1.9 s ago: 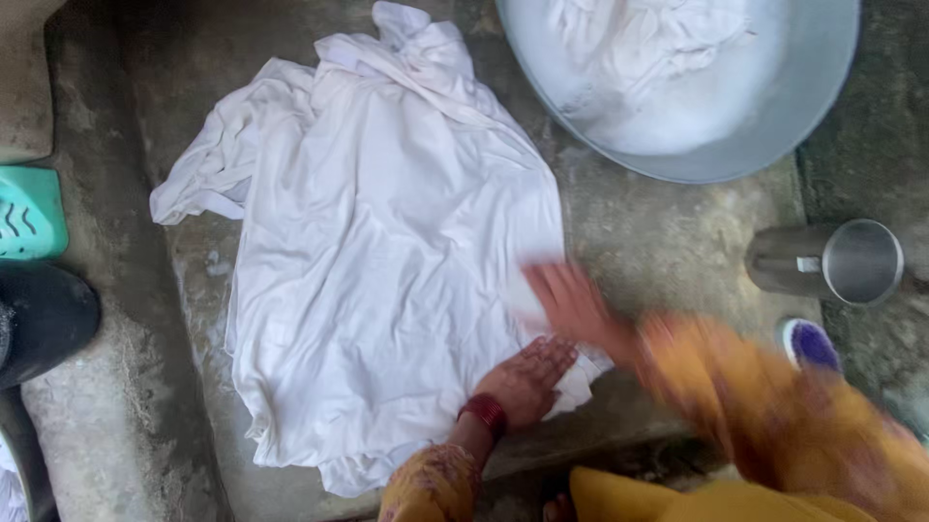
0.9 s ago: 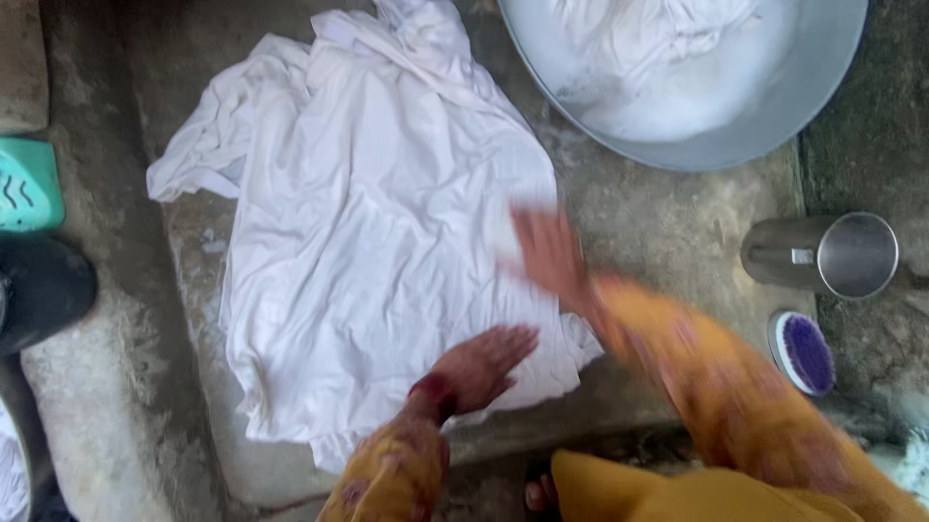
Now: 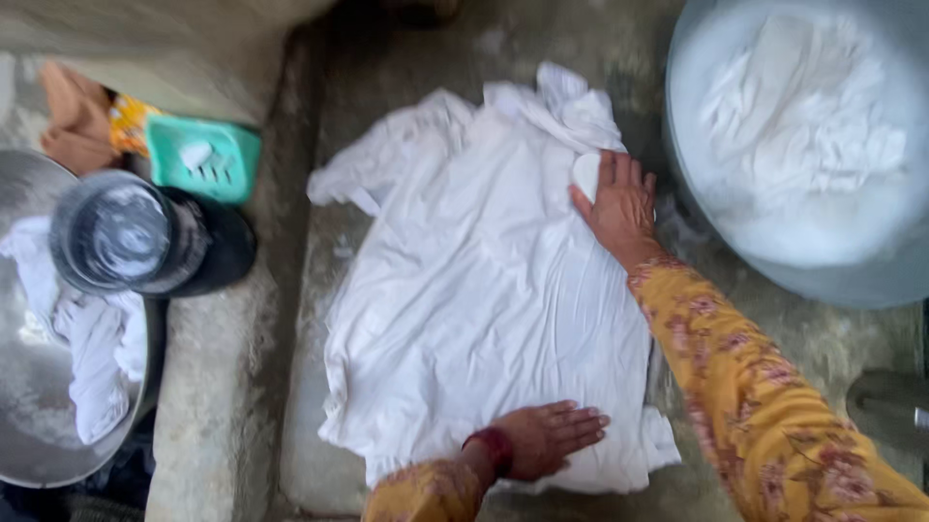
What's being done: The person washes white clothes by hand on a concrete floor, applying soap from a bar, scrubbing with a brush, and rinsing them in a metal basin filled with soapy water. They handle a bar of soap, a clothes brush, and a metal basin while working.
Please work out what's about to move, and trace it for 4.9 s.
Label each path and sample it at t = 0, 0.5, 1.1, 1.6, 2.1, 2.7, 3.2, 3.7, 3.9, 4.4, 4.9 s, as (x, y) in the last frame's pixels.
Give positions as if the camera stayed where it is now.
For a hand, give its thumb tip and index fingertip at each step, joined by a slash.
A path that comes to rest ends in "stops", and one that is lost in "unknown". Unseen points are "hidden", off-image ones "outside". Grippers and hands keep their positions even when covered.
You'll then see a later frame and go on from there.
white and orange scrub brush: (591, 178) (531, 172) (502, 109) (461, 90) (412, 112) (391, 162) (387, 173) (398, 192) (383, 247) (425, 283) (489, 303)
left hand: (561, 445)/(597, 420) (446, 366)/(371, 324) (434, 367)/(348, 336) (430, 366)/(347, 334) (430, 360)/(351, 330) (428, 365)/(349, 333) (425, 364)/(346, 331) (427, 356)/(349, 322) (436, 355)/(362, 319) (428, 362)/(345, 330) (466, 359)/(405, 308)
right hand: (565, 194)/(596, 152) (513, 188)/(537, 139) (470, 144)/(493, 97) (434, 118)/(445, 66) (408, 140)/(401, 92) (405, 188)/(397, 173) (389, 194)/(381, 170) (406, 208)/(405, 187) (395, 275)/(368, 246) (440, 296)/(410, 283) (482, 333)/(461, 297)

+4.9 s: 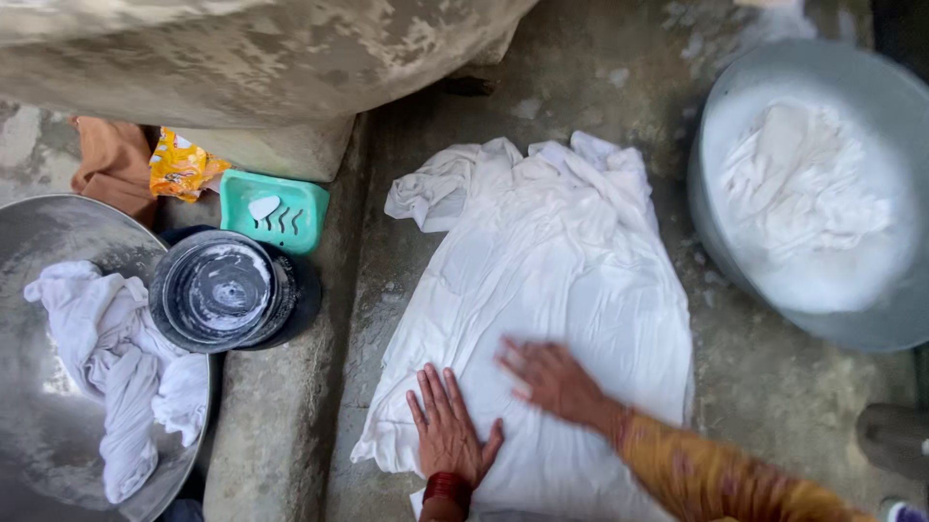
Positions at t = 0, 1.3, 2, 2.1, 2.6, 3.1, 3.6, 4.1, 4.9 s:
white long-sleeved shirt: (544, 304) (526, 413) (550, 416) (562, 419) (548, 385) (562, 379) (542, 359) (517, 368) (517, 368)
white and orange scrub brush: (520, 362) outside (679, 335) (733, 352) (809, 443) (756, 476) (779, 461) (683, 425) (612, 253)
left hand: (498, 418)/(441, 368) (395, 460)/(388, 460) (508, 324)/(502, 291) (516, 324)/(512, 287) (528, 304)/(515, 290) (591, 330)/(605, 279) (578, 446)/(539, 381) outside/(647, 473) outside/(661, 468)
right hand: (513, 392)/(495, 357) (713, 479)/(705, 470) (633, 307)/(627, 290) (686, 322)/(684, 298) (759, 415)/(766, 389) (698, 456)/(692, 424) (751, 401)/(723, 405) (615, 447)/(603, 402) (575, 268)/(586, 228)

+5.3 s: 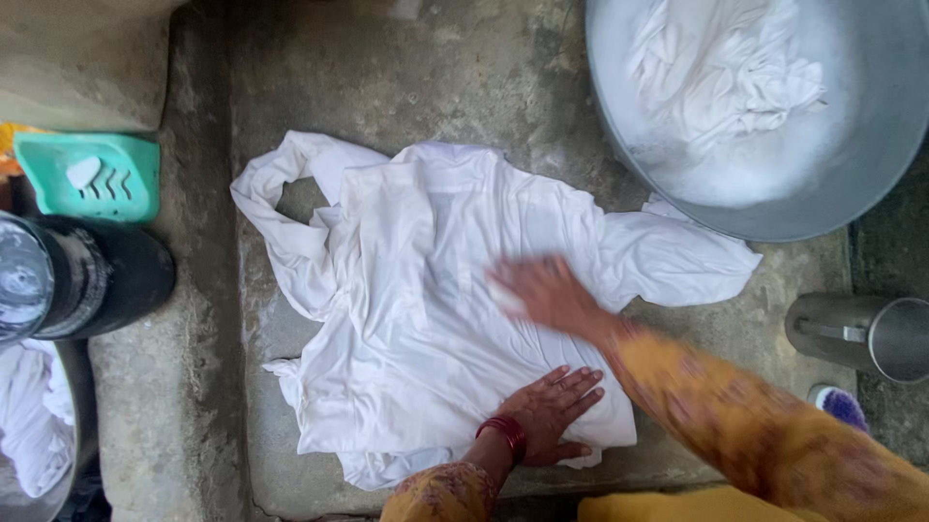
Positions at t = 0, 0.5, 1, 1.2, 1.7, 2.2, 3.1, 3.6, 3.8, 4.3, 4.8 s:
white and orange scrub brush: (511, 290) (521, 220) (528, 230) stops
left hand: (588, 453)/(599, 390) (585, 425)/(590, 368) (576, 345)/(567, 309) (596, 341)/(584, 269) (649, 328)/(655, 323) (626, 284)/(632, 277) (720, 343)/(720, 340) (739, 351)/(740, 347) (764, 398)/(761, 394) (738, 396)/(749, 394) (693, 376)/(695, 371)
right hand: (504, 306)/(492, 261) (569, 235)/(553, 217) (603, 288)/(590, 287) (623, 311)/(607, 317) (709, 330)/(682, 328) (696, 331)/(675, 329) (752, 361)/(738, 360) (760, 380)/(742, 371) (794, 372)/(783, 355) (770, 377)/(756, 356) (723, 372)/(707, 353)

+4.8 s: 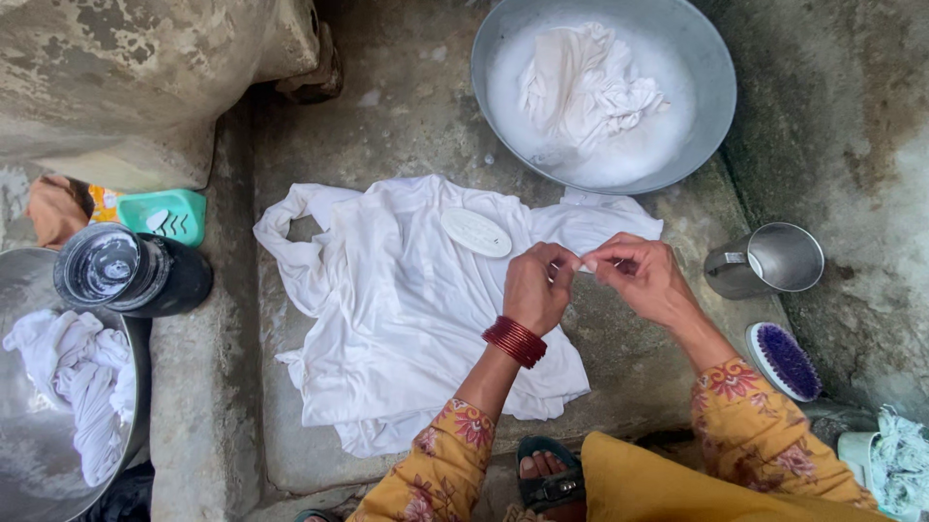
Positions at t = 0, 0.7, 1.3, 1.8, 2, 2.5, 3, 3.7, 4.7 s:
white and orange scrub brush: (476, 232) (476, 232) (476, 232) (476, 232) (476, 232) (476, 232) (476, 232) (491, 235) (420, 278)
left hand: (571, 271)/(572, 267) (533, 245)/(538, 245) (574, 261)/(575, 245) (531, 237)/(529, 239) (494, 207)/(494, 213) (440, 78)/(449, 102) (463, 89)/(440, 65) (499, 220)/(492, 187) (435, 288)/(426, 260)
right hand: (598, 269)/(587, 260) (595, 248)/(563, 268) (583, 260)/(569, 259) (588, 237)/(556, 243) (537, 255)/(526, 254) (525, 217)/(535, 180) (521, 218)/(533, 182) (522, 220)/(526, 184) (534, 300)/(530, 226)

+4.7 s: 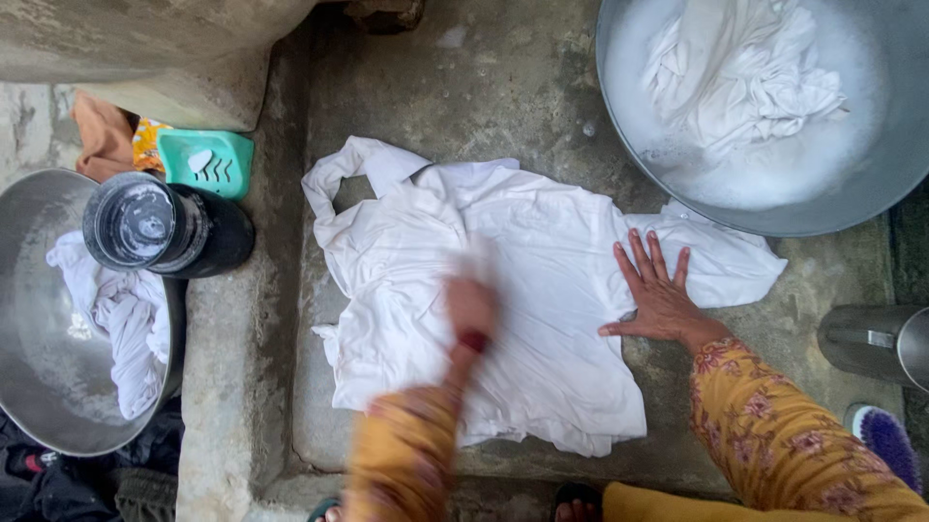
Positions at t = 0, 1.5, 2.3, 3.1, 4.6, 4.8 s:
white long-sleeved shirt: (508, 304) (508, 304) (508, 304) (506, 321) (482, 332) (482, 332)
white and orange scrub brush: (472, 273) (534, 211) (416, 199) (404, 316) (586, 308) (392, 227)
left hand: (487, 288)/(482, 254) (548, 230)/(542, 199) (445, 215)/(436, 174) (399, 297)/(388, 283) (616, 329)/(631, 294) (437, 251)/(425, 230)
right hand: (600, 333)/(615, 243) (613, 338)/(636, 235) (624, 320)/(656, 220) (620, 230)/(620, 230) (598, 337)/(638, 269) (603, 342)/(639, 273)

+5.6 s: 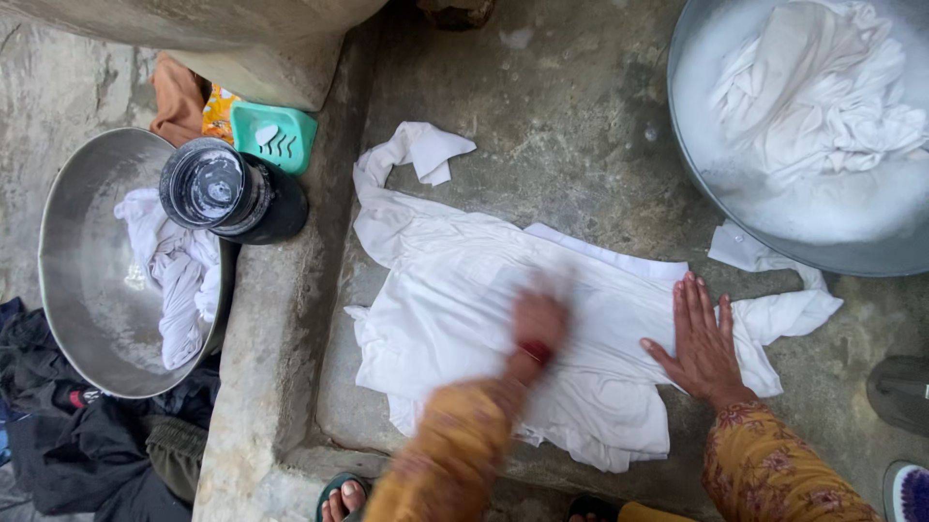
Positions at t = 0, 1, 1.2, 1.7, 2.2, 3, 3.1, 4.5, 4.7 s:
white long-sleeved shirt: (501, 326) (524, 315) (528, 308) (527, 320) stops
white and orange scrub brush: (549, 287) (421, 325) (424, 328) (414, 349) (494, 384) (607, 329) (612, 317) (551, 230) (510, 331)
left hand: (563, 298)/(568, 260) (423, 359)/(401, 309) (427, 359)/(405, 308) (396, 390)/(390, 347) (489, 413)/(491, 379) (497, 383)/(511, 355) (487, 388)/(498, 355) (482, 417)/(515, 385) (475, 421)/(492, 401)
right hand: (644, 342)/(683, 282) (593, 191)/(579, 180) (611, 179)/(604, 164) (640, 266)/(631, 246) (659, 346)/(642, 283) (632, 299)/(592, 299) (630, 293)/(597, 292) (530, 259)/(536, 217) (486, 358)/(470, 317)

